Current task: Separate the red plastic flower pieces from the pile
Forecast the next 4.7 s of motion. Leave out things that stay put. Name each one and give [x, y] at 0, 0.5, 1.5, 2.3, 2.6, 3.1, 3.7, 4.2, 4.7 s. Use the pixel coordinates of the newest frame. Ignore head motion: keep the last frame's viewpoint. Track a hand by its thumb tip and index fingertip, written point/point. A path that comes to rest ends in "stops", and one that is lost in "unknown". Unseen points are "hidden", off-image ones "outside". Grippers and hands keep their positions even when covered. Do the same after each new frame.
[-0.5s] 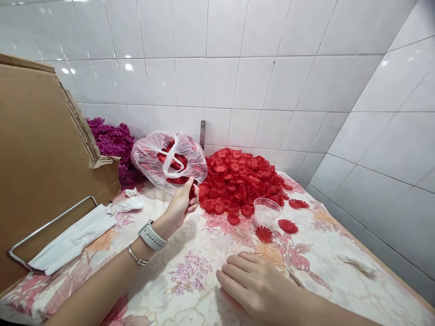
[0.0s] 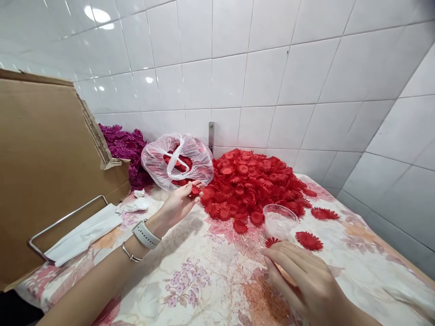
stack of red plastic flowers: [195, 190] [183, 192] [183, 190] [189, 189] [184, 188] [191, 199] [188, 193] stops
left hand: [191, 182]/[201, 183] [183, 176]/[191, 190] [186, 180]/[187, 184] [187, 183]/[194, 185] [186, 180]/[186, 193] [195, 188]/[203, 191] [189, 179]/[202, 185] [194, 187]/[199, 188] [192, 181]/[198, 192]

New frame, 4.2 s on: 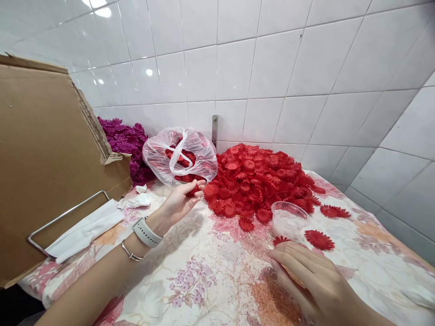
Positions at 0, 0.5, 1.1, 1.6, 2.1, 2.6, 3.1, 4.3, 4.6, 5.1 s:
stack of red plastic flowers: [193, 190] [191, 191] [197, 193] [195, 195] [201, 208] [222, 230] [231, 236] [235, 237] [237, 235] [293, 196]
left hand: [197, 183]/[204, 183] [196, 176]/[202, 188] [203, 177]/[213, 189] [199, 180]/[199, 193] [205, 186]/[203, 213] [226, 210]/[236, 218] [235, 227]/[245, 229] [237, 224]/[242, 229] [236, 221]/[246, 224] [229, 206]/[246, 218]
right hand: [286, 263]/[268, 262] [285, 262]/[269, 265] [282, 262]/[268, 264] [281, 260]/[269, 264] [279, 259]/[267, 261] [290, 209]/[282, 216] [249, 226]/[236, 232] [248, 243]/[232, 245] [246, 237]/[236, 234] [293, 204]/[285, 199]

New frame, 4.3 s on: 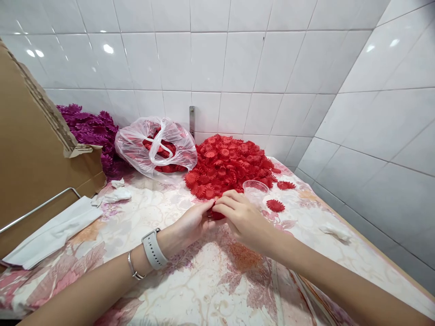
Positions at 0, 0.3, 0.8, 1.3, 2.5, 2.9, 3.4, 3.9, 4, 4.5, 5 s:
stack of red plastic flowers: [216, 212] [218, 209] [258, 175] [258, 173] [245, 216] [247, 219] [245, 212] [246, 212] [247, 212] [248, 216] [246, 217]
red plastic flower piece: hidden hidden hidden hidden [215, 207] [235, 217] [222, 207] [226, 220] stops
left hand: [217, 202]/[221, 204] [217, 199]/[225, 200] [210, 188]/[224, 196] [207, 186]/[221, 195] [217, 204]/[214, 208] [236, 223]/[234, 221] [217, 204]/[213, 201] [215, 206]/[214, 206] [215, 206]/[214, 206] [215, 206]/[215, 207] [226, 220]/[225, 212]
right hand: [227, 214]/[214, 218] [225, 209]/[217, 208] [258, 181]/[253, 178] [256, 180]/[252, 176] [235, 214]/[236, 224] [230, 222]/[235, 227] [238, 213]/[243, 228] [242, 213]/[231, 202] [242, 209]/[232, 208] [239, 211]/[243, 229] [237, 213]/[236, 224]

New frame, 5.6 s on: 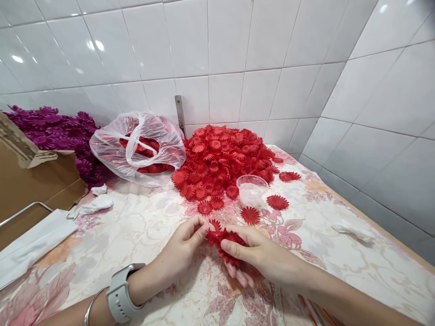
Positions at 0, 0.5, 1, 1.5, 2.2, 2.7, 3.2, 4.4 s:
stack of red plastic flowers: [231, 246] [236, 254] [239, 236] [242, 242] [248, 224] [245, 227] [243, 229] [244, 222]
red plastic flower piece: [216, 238] [217, 241] [207, 230] [214, 250] [216, 238] hidden hidden hidden
left hand: [214, 226]/[212, 237] [225, 244]/[224, 241] [213, 227]/[210, 236] [227, 257]/[217, 260] [206, 227]/[209, 202] [200, 216]/[203, 212] [217, 227]/[221, 227] [191, 209]/[198, 198]
right hand: [215, 240]/[222, 252] [218, 246]/[234, 267] [225, 222]/[227, 239] [218, 247]/[221, 256] [229, 220]/[224, 219] [221, 237]/[212, 236] [222, 229]/[217, 233] [235, 221]/[229, 204]

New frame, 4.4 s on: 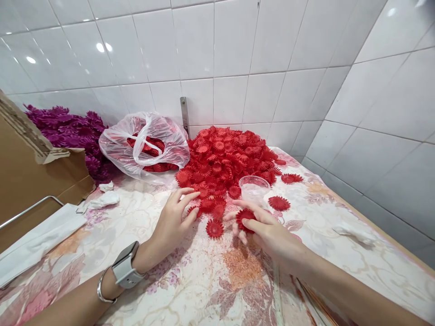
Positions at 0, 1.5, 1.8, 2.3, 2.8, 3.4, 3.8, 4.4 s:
stack of red plastic flowers: [246, 220] [236, 233] [233, 234] [235, 233] [233, 233] [237, 222] [235, 234] [235, 222]
left hand: [195, 206]/[201, 196] [225, 240]/[227, 231] [203, 211]/[207, 213] [222, 234]/[226, 234] [227, 244]/[221, 241] [203, 211]/[201, 210] [224, 240]/[224, 238] [197, 204]/[189, 206]
right hand: [237, 219]/[231, 203] [216, 227]/[228, 244] [223, 224]/[226, 235] [215, 230]/[230, 244] [215, 236]/[228, 241] [226, 214]/[238, 229] [215, 225]/[231, 240] [227, 215]/[239, 229]

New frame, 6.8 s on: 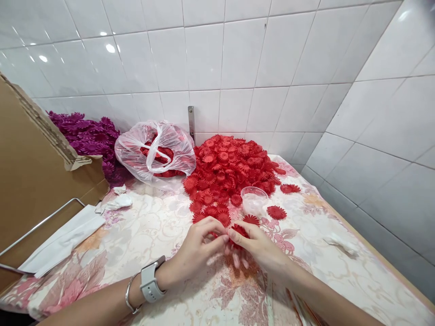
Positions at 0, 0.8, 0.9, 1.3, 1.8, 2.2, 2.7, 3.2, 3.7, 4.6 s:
stack of red plastic flowers: [239, 235] [241, 228] [244, 228] [238, 229] [234, 235] [238, 234] [241, 233] [244, 238] [246, 234] [251, 228]
left hand: [230, 238]/[230, 241] [202, 210]/[199, 208] [209, 216]/[207, 217] [231, 228]/[228, 232] [225, 228]/[225, 233] [232, 236]/[230, 236] [230, 231]/[229, 229] [233, 237]/[233, 240] [226, 233]/[224, 233] [230, 230]/[229, 244]
right hand: [225, 229]/[227, 240] [234, 222]/[231, 227] [232, 223]/[232, 231] [230, 225]/[226, 231] [228, 232]/[223, 233] [229, 229]/[228, 233] [229, 228]/[228, 234] [230, 229]/[236, 242] [239, 221]/[239, 236] [234, 221]/[237, 232]

